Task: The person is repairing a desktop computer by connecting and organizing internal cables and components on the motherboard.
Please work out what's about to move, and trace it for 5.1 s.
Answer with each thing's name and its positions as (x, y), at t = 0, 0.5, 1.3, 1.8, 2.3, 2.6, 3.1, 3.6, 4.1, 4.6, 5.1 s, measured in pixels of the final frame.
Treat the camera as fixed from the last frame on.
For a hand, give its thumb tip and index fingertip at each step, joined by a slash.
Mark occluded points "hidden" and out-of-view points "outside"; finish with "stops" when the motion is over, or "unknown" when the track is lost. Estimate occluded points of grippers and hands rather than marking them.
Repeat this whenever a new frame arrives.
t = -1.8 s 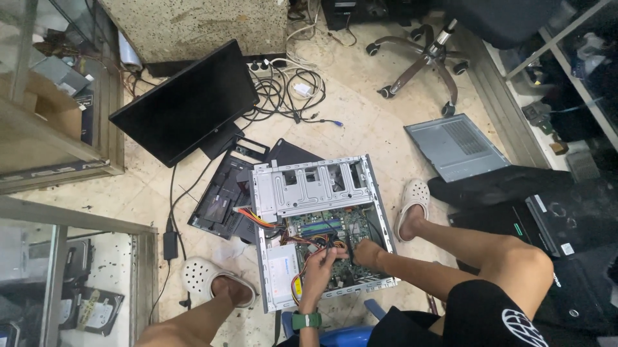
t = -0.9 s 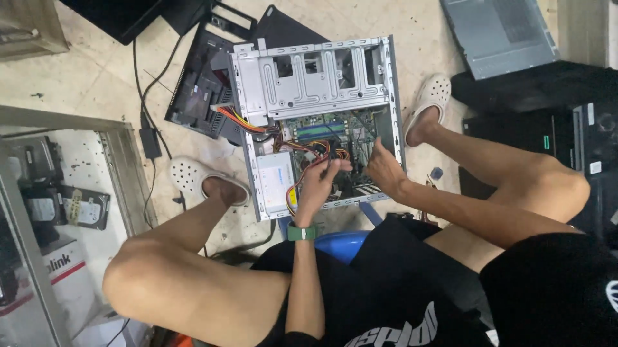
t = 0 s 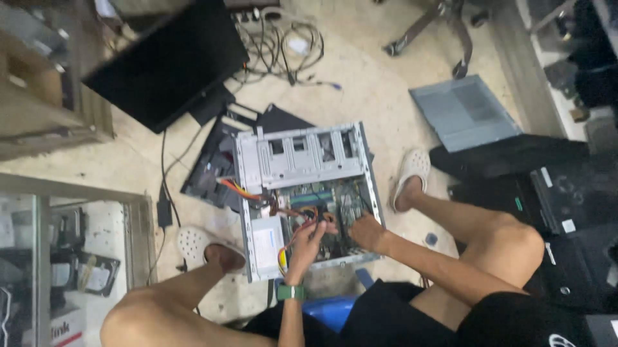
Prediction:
black cable with white connector: (364, 206) (362, 202) (358, 202) (357, 202) (348, 209) (335, 214) (337, 209) (346, 200) (344, 199) (344, 209) (342, 207)
left hand: (325, 216)/(334, 219) (329, 221)/(346, 228) (331, 221)/(346, 229) (331, 221)/(346, 227) (330, 219)/(344, 226) (331, 219)/(339, 231) (339, 225)/(348, 231) (341, 229)/(346, 223) (349, 236)/(346, 230) (347, 235)/(343, 230) (344, 230)/(342, 225)
right hand: (358, 234)/(363, 238) (361, 233)/(358, 232) (357, 234)/(354, 229) (358, 232)/(358, 229) (347, 228)/(350, 227) (335, 230)/(329, 220) (337, 231)/(344, 223) (345, 218)/(351, 207) (343, 218)/(340, 203) (339, 230)/(353, 232) (340, 227)/(338, 219)

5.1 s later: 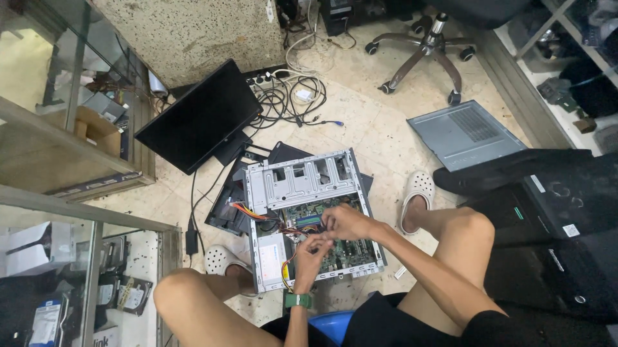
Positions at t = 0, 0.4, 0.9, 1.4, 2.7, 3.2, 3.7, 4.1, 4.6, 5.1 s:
red, yellow and black power cable: (290, 260) (290, 260) (290, 259) (289, 260) (289, 261) (287, 259) (287, 259) (230, 241) (250, 233) (250, 233)
black cable with white connector: (326, 220) (326, 221) (326, 220) (324, 215) (331, 203) (343, 203) (340, 201) (339, 195) (338, 206) (312, 229)
left hand: (332, 242)/(330, 238) (333, 242)/(330, 238) (325, 237)/(327, 238) (320, 234)/(322, 232) (316, 237)/(320, 239) (295, 248)/(292, 252) (287, 253)/(288, 257) (226, 247)/(233, 249) (205, 260)/(216, 258) (318, 234)/(316, 249)
right hand: (325, 238)/(324, 231) (328, 240)/(322, 230) (326, 237)/(324, 230) (323, 230)/(320, 222) (326, 205)/(323, 207) (340, 195)/(339, 208) (337, 199)/(341, 214) (344, 193)/(339, 204) (332, 209)/(328, 213) (313, 241)/(312, 251)

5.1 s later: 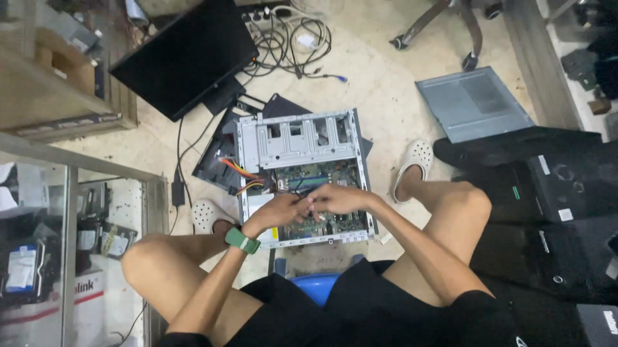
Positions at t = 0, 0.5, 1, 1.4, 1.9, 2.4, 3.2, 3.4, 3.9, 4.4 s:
black cable with white connector: (309, 192) (311, 161) (302, 156) (313, 161) (318, 173) (320, 175) (339, 177) stops
left hand: (315, 197)/(310, 212) (297, 153)/(305, 160) (305, 171)/(305, 169) (321, 175)/(319, 172) (324, 178)/(323, 177) (316, 180)/(320, 177) (341, 184)/(340, 185) (336, 186)/(342, 188) (342, 181)/(341, 180) (329, 185)/(331, 186)
right hand: (309, 204)/(307, 214) (328, 178)/(333, 166) (318, 199)/(324, 185) (330, 208)/(325, 195) (335, 210)/(321, 200) (334, 194)/(335, 178) (335, 186)/(342, 174) (339, 184)/(334, 184) (344, 186)/(336, 191) (340, 180)/(343, 175)

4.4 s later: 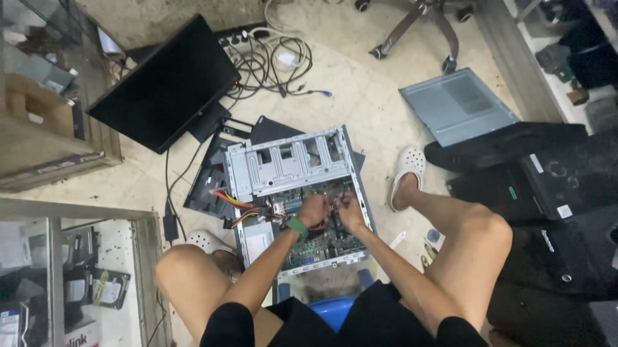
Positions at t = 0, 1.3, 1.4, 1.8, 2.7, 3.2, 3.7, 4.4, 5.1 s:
right hand: (339, 198)/(341, 193) (341, 199)/(342, 196) (339, 198)/(342, 195) (337, 199)/(342, 194) (339, 196)/(340, 193) (337, 200)/(339, 198) (331, 203)/(333, 204) (326, 203)/(327, 205) (344, 192)/(341, 192)

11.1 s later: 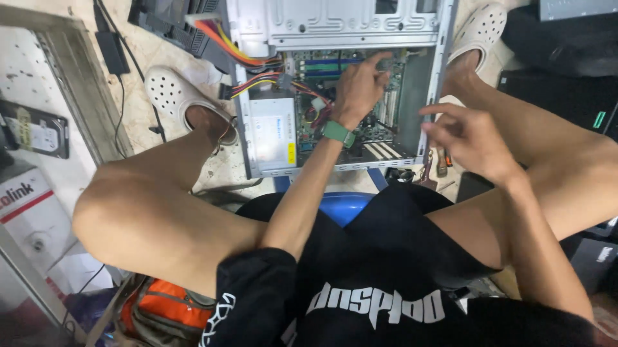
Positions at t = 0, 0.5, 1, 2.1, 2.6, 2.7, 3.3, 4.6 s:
black cable with white connector: (388, 64) (399, 58) (405, 57) (399, 60) (404, 60) stops
left hand: (386, 72)/(389, 54) (400, 63)/(404, 56) (408, 60)/(406, 54) (403, 57)/(406, 53) (407, 57)/(408, 52) (408, 55)/(409, 53) (409, 55)/(411, 48) (407, 58)/(404, 45)
right hand: (424, 128)/(419, 115) (519, 123)/(518, 111) (524, 128)/(528, 118) (508, 154)/(507, 137) (509, 158)/(508, 142) (509, 158)/(510, 143) (506, 157)/(505, 141) (505, 158)/(503, 142)

